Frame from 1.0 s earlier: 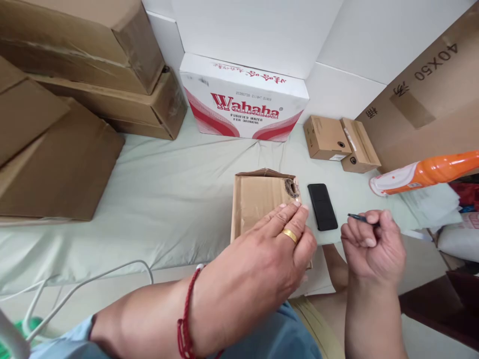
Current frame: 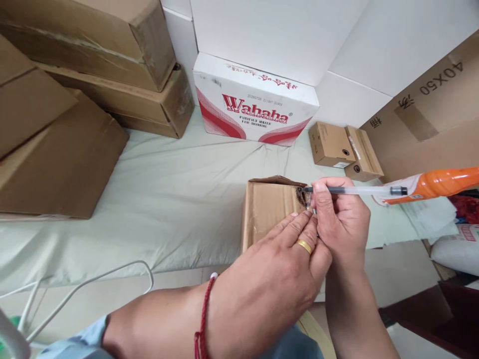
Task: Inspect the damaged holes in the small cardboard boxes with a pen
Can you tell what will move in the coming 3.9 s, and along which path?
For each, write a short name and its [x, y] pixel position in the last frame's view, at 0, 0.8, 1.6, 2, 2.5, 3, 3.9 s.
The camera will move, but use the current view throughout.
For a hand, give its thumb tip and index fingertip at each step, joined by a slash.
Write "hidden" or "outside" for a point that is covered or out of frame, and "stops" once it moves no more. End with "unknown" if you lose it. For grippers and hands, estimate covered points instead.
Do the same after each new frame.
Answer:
taped cardboard box with torn corner hole: [272, 209] [271, 211] [275, 212] [284, 212] [281, 212] [302, 209] [304, 206]
black and clear pen: [356, 190] [361, 198] [316, 228] stops
black smartphone: hidden hidden [323, 208] [321, 211] [322, 217] [356, 232] [344, 239]
left hand: [317, 275]/[327, 236] [315, 272]/[324, 239] [329, 280]/[321, 248] [341, 279]/[329, 247] [329, 276]/[328, 246] [353, 258]/[344, 260] [335, 246]/[324, 284]
right hand: [316, 185]/[311, 192] [320, 188]/[313, 194] [320, 223]/[326, 226] [315, 225]/[332, 222] [316, 231]/[328, 222] [344, 258]/[358, 227] [316, 270]/[367, 233]

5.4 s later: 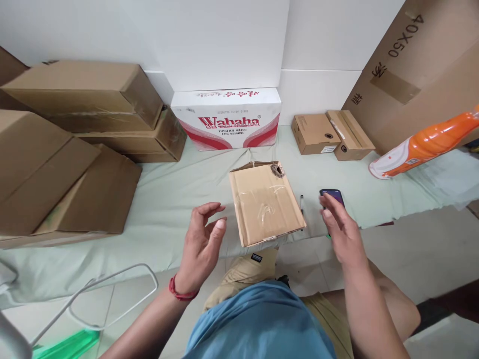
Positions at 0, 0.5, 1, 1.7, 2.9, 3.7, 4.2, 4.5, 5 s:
taped cardboard box with torn corner hole: [266, 202] [204, 229] [160, 192] [148, 182] stops
flat printed cardboard box with round hole: [315, 134] [315, 134] [315, 134] [315, 134] [254, 207] [272, 216] [281, 214] [266, 216] [282, 219]
left hand: [222, 219]/[220, 207] [172, 242]/[168, 225] [143, 213]/[150, 216] [225, 224]/[223, 213] unknown
right hand: [323, 211]/[322, 194] [212, 271]/[192, 253] [273, 247]/[264, 241] [330, 181]/[328, 177] [276, 237]/[262, 223] [295, 243]/[293, 229] [306, 256]/[306, 232] [300, 276]/[302, 243] [327, 252]/[310, 236]

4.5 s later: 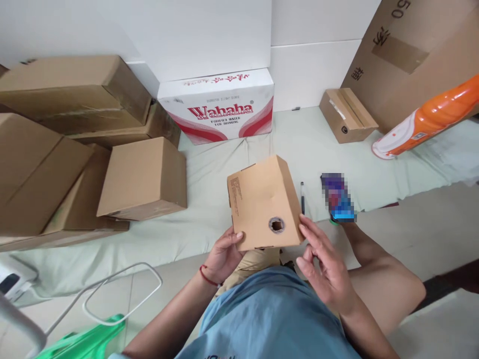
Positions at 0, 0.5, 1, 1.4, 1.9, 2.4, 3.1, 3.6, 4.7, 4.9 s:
flat printed cardboard box with round hole: [265, 203] [282, 205] [286, 232] [267, 226] [265, 221] [294, 243] [265, 217] [233, 204] [241, 202] [240, 201]
black and clear pen: [302, 197] [302, 197] [302, 197] [302, 197] [302, 197] [302, 197] [302, 197] [302, 197] [285, 188] [285, 192]
left hand: [245, 235]/[252, 219] [256, 244]/[248, 212] [243, 223]/[245, 200] [240, 210]/[247, 210] [241, 225]/[245, 210] [261, 267]/[261, 224] [254, 244]/[287, 235] [242, 229]/[266, 211] [268, 232]/[271, 208] [268, 230]/[270, 208]
right hand: [301, 259]/[301, 227] [327, 235]/[311, 220] [336, 230]/[318, 231] [305, 260]/[302, 230] [296, 253]/[296, 229] [296, 255]/[293, 244] [311, 232]/[294, 225] [303, 219]/[301, 218] [268, 187]/[266, 189] [267, 186]/[265, 188]

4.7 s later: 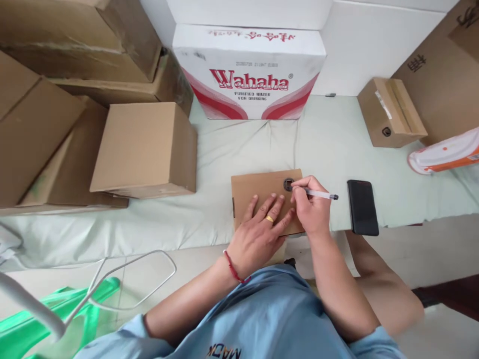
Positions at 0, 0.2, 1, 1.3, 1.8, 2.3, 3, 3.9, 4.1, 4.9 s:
black and clear pen: [316, 192] [309, 193] [313, 196] [306, 194] [308, 191] [313, 194] [330, 200] [321, 197] stops
black smartphone: [363, 207] [363, 207] [363, 207] [363, 207] [363, 207] [363, 207] [363, 207] [360, 204] [357, 208] [301, 210]
left hand: [285, 234]/[293, 210] [285, 233]/[292, 211] [285, 230]/[292, 212] [284, 230]/[293, 212] [284, 230]/[292, 212] [285, 230]/[292, 212] [285, 229]/[292, 213] [285, 231]/[292, 214] [285, 232]/[292, 213] [284, 237]/[279, 201]
right hand: [296, 187]/[293, 189] [295, 186]/[292, 188] [303, 190]/[298, 193] [295, 185]/[292, 187] [296, 181]/[293, 183] [302, 183]/[300, 185] [319, 187]/[319, 182] [345, 211]/[367, 213] [344, 215]/[365, 214] [284, 228]/[314, 206]

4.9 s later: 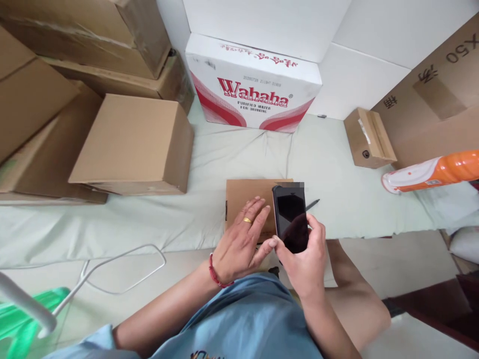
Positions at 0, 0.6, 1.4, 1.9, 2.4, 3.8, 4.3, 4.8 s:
flat printed cardboard box with round hole: [258, 207] [262, 209] [260, 210] [245, 223] [109, 133] [112, 127] stops
narrow taped cardboard box with hole: [369, 139] [369, 139] [369, 139] [369, 139] [369, 139] hidden [367, 143] [296, 211]
black smartphone: [291, 217] [311, 219] [351, 216] [350, 220] stops
left hand: [275, 243]/[273, 208] [256, 235]/[264, 214] [225, 208]/[230, 217] [232, 231]/[230, 220] [72, 173]/[141, 168] [232, 211]/[234, 212] [232, 212]/[234, 214] [266, 239]/[274, 213]
right hand: [275, 234]/[304, 214] [298, 231]/[323, 218] [333, 216]/[337, 208] [281, 234]/[282, 210] [333, 237]/[327, 227] unknown

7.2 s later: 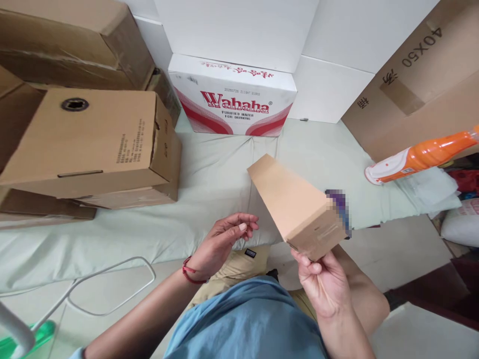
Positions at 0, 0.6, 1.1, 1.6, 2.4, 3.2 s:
narrow taped cardboard box with hole: [297, 207] [286, 236] [255, 219] [261, 204] [255, 213] [247, 224]
black and clear pen: [298, 202] [298, 202] [298, 202] [299, 204] [377, 223] [327, 202]
left hand: [249, 225]/[258, 221] [212, 209]/[206, 171] [208, 240]/[212, 236] [274, 248]/[276, 213] [251, 243]/[255, 203] [261, 229]/[281, 217]

